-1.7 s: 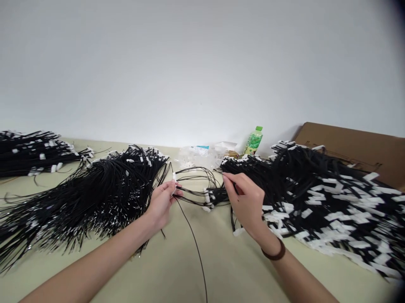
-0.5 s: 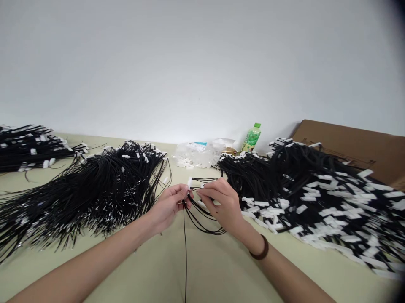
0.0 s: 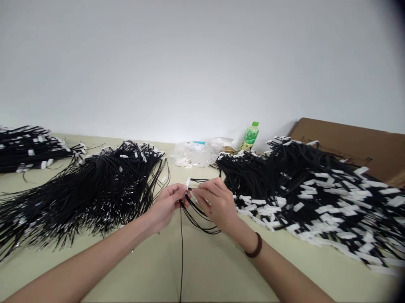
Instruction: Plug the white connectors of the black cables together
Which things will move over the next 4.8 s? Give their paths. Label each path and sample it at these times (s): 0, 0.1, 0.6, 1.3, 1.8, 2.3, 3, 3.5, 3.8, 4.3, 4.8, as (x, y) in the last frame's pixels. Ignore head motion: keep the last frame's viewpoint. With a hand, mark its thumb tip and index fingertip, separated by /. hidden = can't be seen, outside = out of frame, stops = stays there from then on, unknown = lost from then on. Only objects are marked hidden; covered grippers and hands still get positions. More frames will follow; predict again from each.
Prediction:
black cable harness with white connectors: (199, 210) (195, 205) (190, 188) (193, 196) (194, 197) (195, 199) (196, 207) (196, 210) (197, 211) (197, 212) (196, 209)
left hand: (190, 187)/(188, 194) (186, 184)/(184, 189) (176, 179)/(176, 182) (182, 182)/(181, 187) (182, 181)/(182, 187) (183, 182)/(183, 188) (186, 183)/(186, 190) (189, 186)/(189, 194) (189, 187)/(189, 196) (190, 187)/(190, 196) (186, 183)/(186, 192)
right hand: (199, 194)/(192, 193) (196, 199)/(186, 193) (198, 190)/(191, 185) (199, 192)/(197, 196) (199, 191)/(198, 195) (200, 191)/(199, 197) (198, 194)/(197, 199) (197, 197)/(195, 201) (196, 195)/(195, 199) (196, 195)/(196, 201) (198, 197)/(198, 203)

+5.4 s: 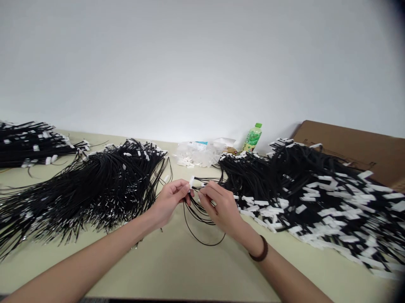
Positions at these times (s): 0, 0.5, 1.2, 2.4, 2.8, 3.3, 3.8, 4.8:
black cable harness with white connectors: (201, 210) (200, 210) (200, 209) (214, 171) (280, 98) hidden hidden hidden
left hand: (192, 185)/(192, 193) (194, 185)/(193, 194) (195, 185)/(194, 193) (160, 162)/(160, 157) (178, 171)/(178, 169) (176, 173)/(175, 171) (135, 168)/(130, 160) (135, 157)/(148, 142)
right hand: (201, 194)/(201, 200) (201, 194)/(201, 200) (199, 193)/(200, 189) (318, 166)/(324, 193) (388, 22)/(344, 61) unknown

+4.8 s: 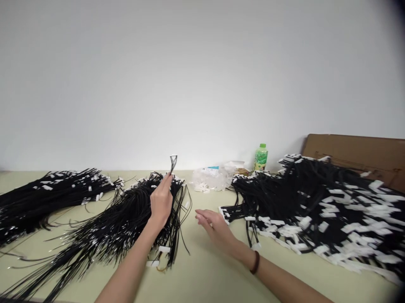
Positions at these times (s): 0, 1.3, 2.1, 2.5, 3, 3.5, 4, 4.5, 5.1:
black cable bundle with loose ends: (170, 175) (204, 204) (210, 190) (224, 190) (226, 235) (213, 253) (215, 250) (217, 250) (217, 263)
left hand: (165, 189)/(174, 176) (186, 212)/(190, 211) (188, 200)/(186, 183) (178, 192)/(181, 196) (179, 184)/(181, 192) (199, 202)/(200, 204) (200, 201)/(204, 205) (203, 206)/(202, 205) (206, 209)/(206, 213)
right hand: (199, 216)/(193, 215) (220, 191)/(220, 196) (244, 180)/(243, 188) (254, 178)/(250, 185) (222, 189)/(218, 194) (201, 213)/(206, 225) (206, 196)/(207, 194) (207, 197)/(207, 195) (215, 212)/(214, 209)

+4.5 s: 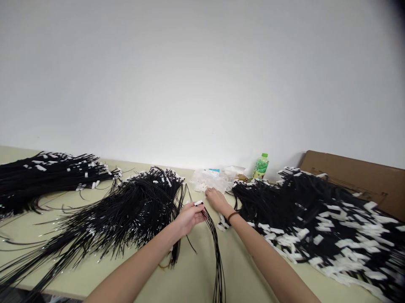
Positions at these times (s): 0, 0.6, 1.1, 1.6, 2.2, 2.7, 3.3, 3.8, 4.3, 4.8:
black cable bundle with loose ends: (217, 251) (217, 265) (218, 268) (215, 268) (215, 269) (215, 268) (225, 268) (222, 264) stops
small white connector housing: hidden (215, 212) (217, 214) (215, 215) (217, 212) (217, 211) (212, 205) stops
left hand: (206, 206)/(204, 205) (209, 209)/(209, 214) (215, 214)/(214, 222) (217, 216)/(215, 223) (217, 213)/(214, 219) (218, 213)/(214, 219) (212, 208)/(214, 213) stops
right hand: (207, 197)/(207, 196) (217, 214)/(216, 210) (221, 214)/(218, 213) (219, 216)/(215, 215) (219, 224)/(215, 221) (219, 224)/(216, 221) (235, 214)/(230, 210) (271, 190)/(267, 192) (236, 208)/(233, 206) (228, 216)/(227, 214)

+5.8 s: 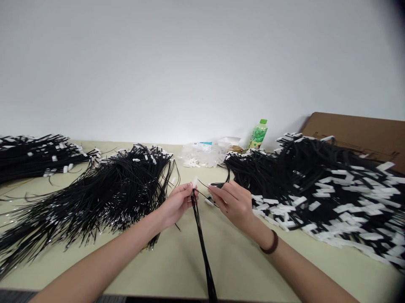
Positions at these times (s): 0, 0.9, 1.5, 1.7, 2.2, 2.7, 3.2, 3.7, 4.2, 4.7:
small white connector housing: (195, 182) (200, 188) stops
left hand: (195, 184)/(196, 190) (199, 186)/(197, 196) (201, 189)/(199, 198) (201, 189)/(199, 199) (201, 189)/(200, 198) (199, 188)/(199, 197) (199, 188)/(200, 196) (200, 188)/(199, 199) stops
right hand: (212, 192)/(210, 190) (211, 192)/(211, 195) (210, 193)/(210, 197) (209, 194)/(209, 197) (209, 194)/(209, 197) (209, 191)/(206, 186) (203, 202)/(196, 198) (201, 203)/(198, 201) stops

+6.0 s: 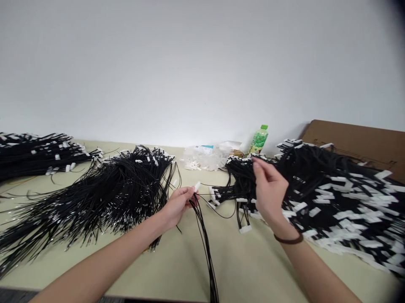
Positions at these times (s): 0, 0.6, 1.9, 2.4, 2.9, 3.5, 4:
right hand: (256, 165)/(253, 159) (216, 190)/(216, 195) (216, 191)/(216, 199) (215, 191)/(216, 199) (212, 194)/(212, 198) (213, 192)/(211, 198) (212, 193)/(209, 185)

